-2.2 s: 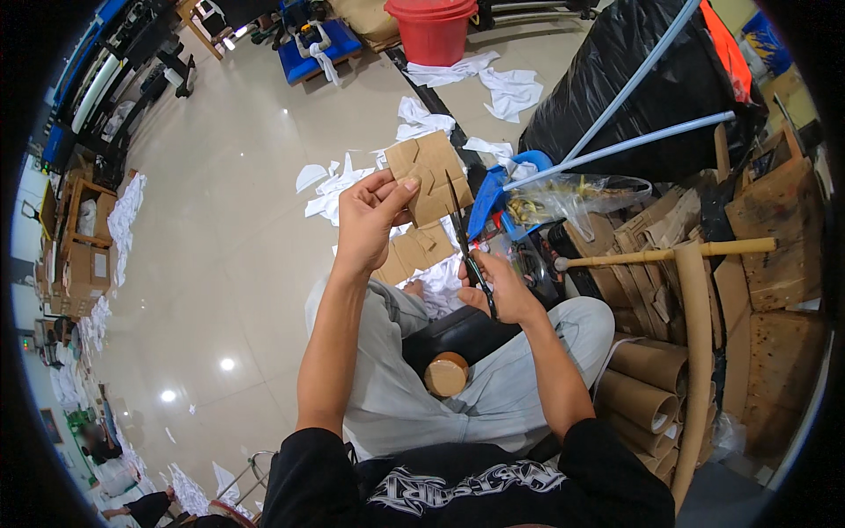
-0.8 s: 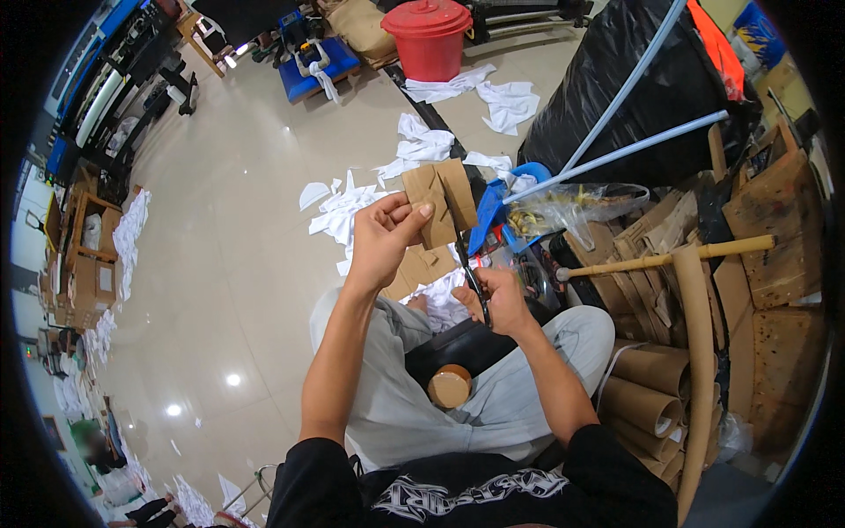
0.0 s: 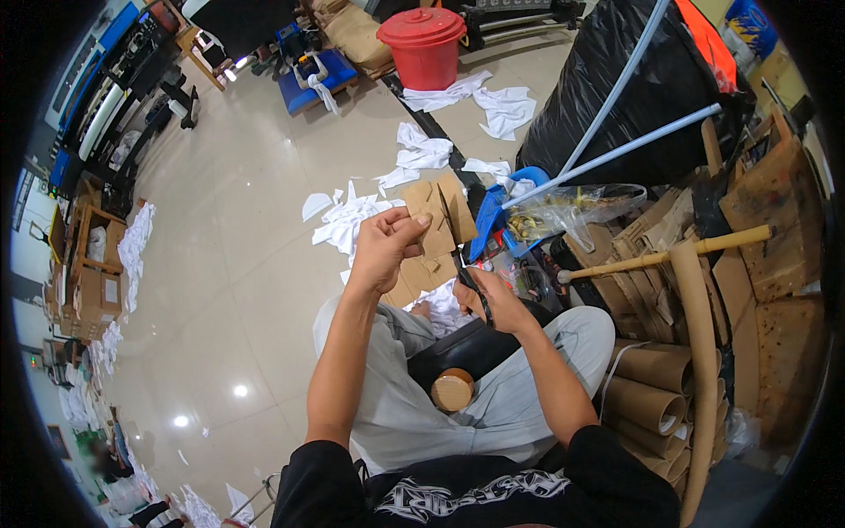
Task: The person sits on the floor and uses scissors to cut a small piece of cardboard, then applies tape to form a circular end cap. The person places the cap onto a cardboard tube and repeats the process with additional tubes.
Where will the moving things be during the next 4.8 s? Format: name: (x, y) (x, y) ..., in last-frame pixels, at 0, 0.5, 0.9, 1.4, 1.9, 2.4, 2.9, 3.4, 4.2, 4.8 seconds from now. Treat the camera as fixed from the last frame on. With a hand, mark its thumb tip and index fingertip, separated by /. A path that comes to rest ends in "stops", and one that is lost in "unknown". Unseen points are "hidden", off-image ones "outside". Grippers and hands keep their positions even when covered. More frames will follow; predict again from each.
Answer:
black scissors: (461, 261) (460, 268) (467, 256) (468, 254) (535, 223) (536, 224) (540, 222) (551, 217) (554, 219) (580, 218)
small brown cardboard piece: (429, 219) (430, 219) (442, 232) (444, 233) (478, 259) (479, 260) (485, 258) (489, 264) (489, 270) (505, 246)
left hand: (427, 217)/(426, 215) (427, 218)/(426, 214) (443, 234)/(441, 228) (446, 234)/(442, 227) (486, 269)/(478, 253) (470, 257)/(474, 252) (481, 284)/(485, 251) (479, 282)/(487, 243) (480, 289)/(483, 253) (481, 259)/(481, 244)
right hand: (450, 290)/(454, 291) (445, 290)/(462, 304) (453, 280)/(463, 295) (454, 275)/(467, 296) (491, 259)/(497, 251) (493, 255)/(497, 251) (501, 247)/(504, 248) (513, 244)/(515, 247) (515, 249)/(517, 251) (544, 230)/(542, 234)

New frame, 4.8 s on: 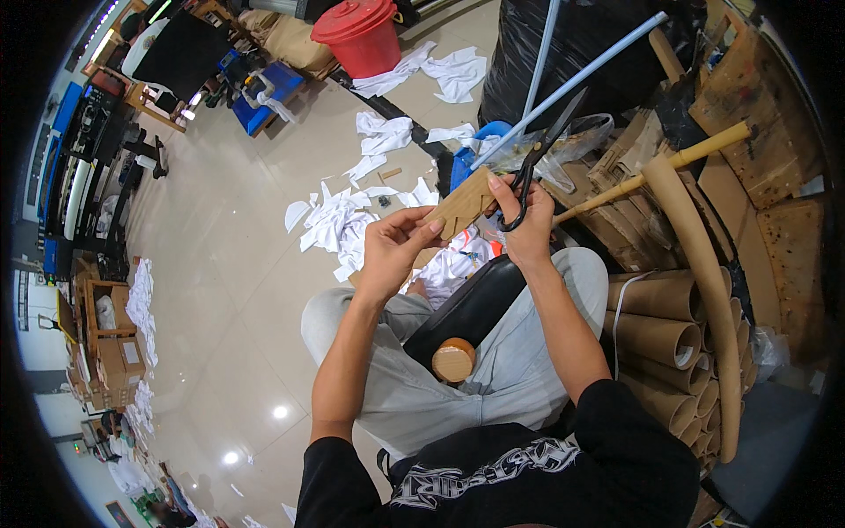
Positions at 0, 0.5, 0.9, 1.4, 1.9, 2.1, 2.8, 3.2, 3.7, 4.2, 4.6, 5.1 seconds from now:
black scissors: (532, 158) (414, 248) (422, 236) (424, 234) (424, 235) (423, 232) (430, 237) (436, 247) (432, 252) stops
small brown cardboard piece: (461, 206) (373, 164) (394, 170) (396, 170) (396, 169) (395, 166) (363, 164) (399, 201) (397, 215) stops
left hand: (438, 225)/(437, 209) (359, 199)/(356, 185) (382, 201)/(376, 188) (384, 199)/(377, 187) (384, 197)/(377, 185) (382, 196)/(376, 184) (347, 197)/(343, 185) (371, 218)/(369, 205) (370, 230)/(368, 215) stops
right hand: (496, 180)/(497, 185) (408, 289)/(418, 269) (410, 275)/(428, 262) (413, 271)/(432, 267) (413, 266)/(434, 271) (413, 269)/(433, 273) (436, 282)/(435, 260) (446, 289)/(452, 273) (448, 292)/(454, 281) (448, 294)/(455, 278) (446, 294)/(460, 278) (444, 295)/(471, 275)

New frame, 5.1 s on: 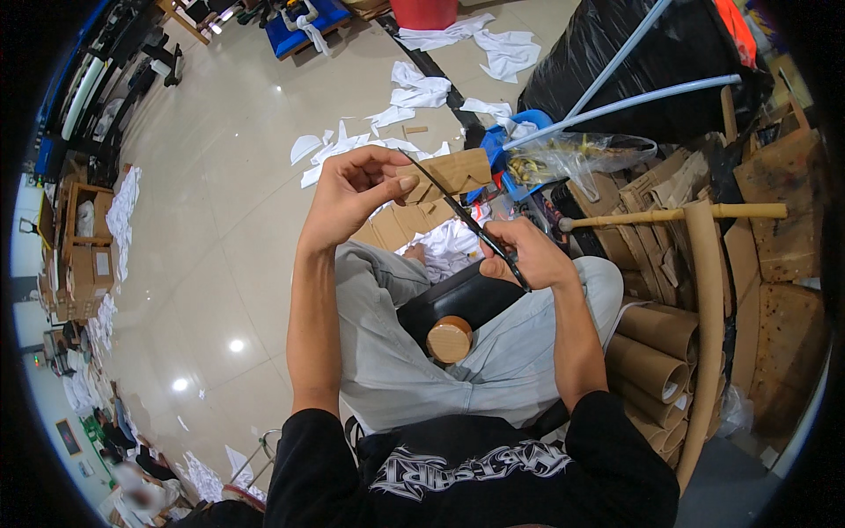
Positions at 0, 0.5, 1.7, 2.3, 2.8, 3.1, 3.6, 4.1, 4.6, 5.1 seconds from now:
black scissors: (467, 220) (466, 217) (491, 192) (490, 195) (487, 190) (483, 212) (478, 222) stops
small brown cardboard piece: (445, 176) (444, 171) (472, 134) (477, 136) (472, 135) (420, 137) (423, 174) stops
left hand: (409, 183)/(410, 165) (409, 179)/(408, 162) (442, 164)/(430, 149) (447, 166)/(437, 151) (442, 165)/(432, 148) (376, 153)/(374, 134) (383, 176)/(384, 159) stops
right hand: (476, 272)/(500, 256) (472, 270)/(502, 256) (492, 234)/(472, 219) (474, 225)/(486, 231) (474, 228)/(477, 221) (486, 263)/(481, 244) (481, 270)/(485, 256) (485, 272)/(487, 255) (483, 267)/(488, 254) (486, 267)/(498, 254)

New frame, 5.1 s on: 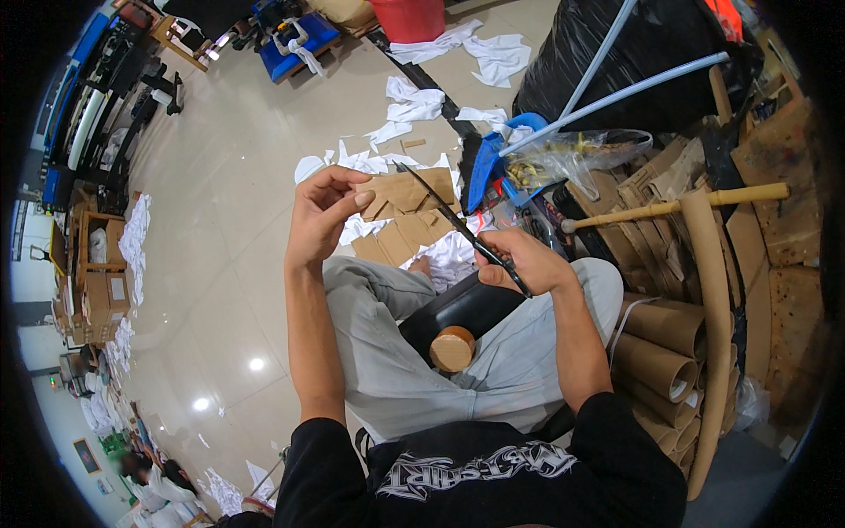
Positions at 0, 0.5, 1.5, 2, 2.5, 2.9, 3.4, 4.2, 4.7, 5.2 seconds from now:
black scissors: (465, 231) (462, 228) (601, 177) (542, 359) (514, 243) (499, 243) (500, 244) (498, 261) (524, 273) (520, 265)
small brown cardboard piece: (405, 193) (402, 190) (448, 176) (434, 161) (446, 169) (463, 188) (464, 195) (449, 193) (449, 218) (451, 220)
notched brown cardboard strip: hidden hidden (505, 211) (558, 402) (559, 393) stops
left hand: (363, 197)/(362, 182) (364, 196)/(361, 180) (422, 196)/(422, 178) (424, 182)/(422, 161) (434, 181)/(442, 179) (454, 204)/(455, 184) (456, 215)/(458, 191) (439, 210)/(436, 183) (445, 224)/(443, 200) (449, 227)/(442, 201)
right hand: (474, 278)/(490, 264) (469, 275)/(491, 264) (548, 203)/(562, 200) (565, 391)/(575, 375) (498, 299)/(506, 269) (480, 302)/(493, 273) (472, 306)/(500, 290) (489, 334)/(491, 295) (529, 341)/(534, 309) (523, 334)/(539, 307)

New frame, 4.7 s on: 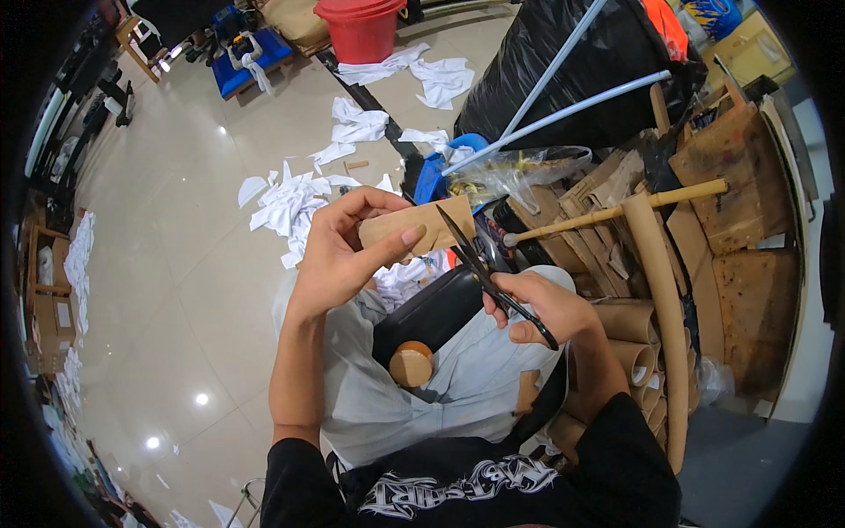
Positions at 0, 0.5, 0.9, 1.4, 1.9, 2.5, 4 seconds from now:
black scissors: (485, 279) (481, 271) (479, 267) (479, 267) (479, 273) (466, 260) (491, 283)
small brown cardboard piece: (417, 227) (418, 229) (419, 231) (418, 231) (422, 227) (442, 211) (424, 208)
left hand: (415, 232)/(410, 211) (418, 235)/(408, 211) (420, 236)/(406, 214) (421, 235)/(408, 213) (415, 230)/(403, 211) (430, 220)/(417, 214) (406, 216)/(399, 206)
right hand: (497, 341)/(496, 312) (491, 334)/(501, 309) (492, 332)/(511, 310) (492, 333)/(514, 310) (493, 338)/(484, 309) (454, 326)/(457, 294) (504, 346)/(482, 312)

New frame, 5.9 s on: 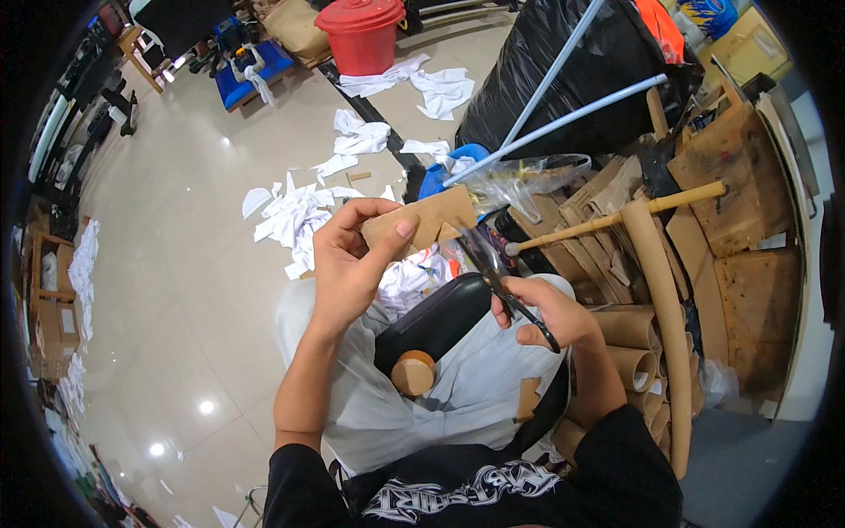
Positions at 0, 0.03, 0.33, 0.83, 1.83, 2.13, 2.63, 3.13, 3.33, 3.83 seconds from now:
black scissors: (494, 282) (501, 282) (564, 204) (525, 196) (515, 199) (522, 203) (474, 285) (467, 279) stops
small brown cardboard piece: (421, 220) (422, 218) (459, 227) (449, 245) (445, 220) (449, 221) (452, 204) stops
left hand: (411, 226)/(404, 210) (407, 223)/(400, 208) (440, 236)/(430, 228) (449, 237)/(453, 236) (442, 230)/(442, 229) (448, 252)/(451, 231) (443, 235)/(435, 209) stops
right hand: (503, 337)/(502, 310) (507, 337)/(502, 310) (482, 249)/(503, 226) (469, 250)/(486, 235) (461, 247)/(477, 234) (470, 246)/(480, 239) (458, 342)/(465, 313) (455, 335)/(462, 315) (451, 328)/(465, 316) (446, 327)/(471, 321)

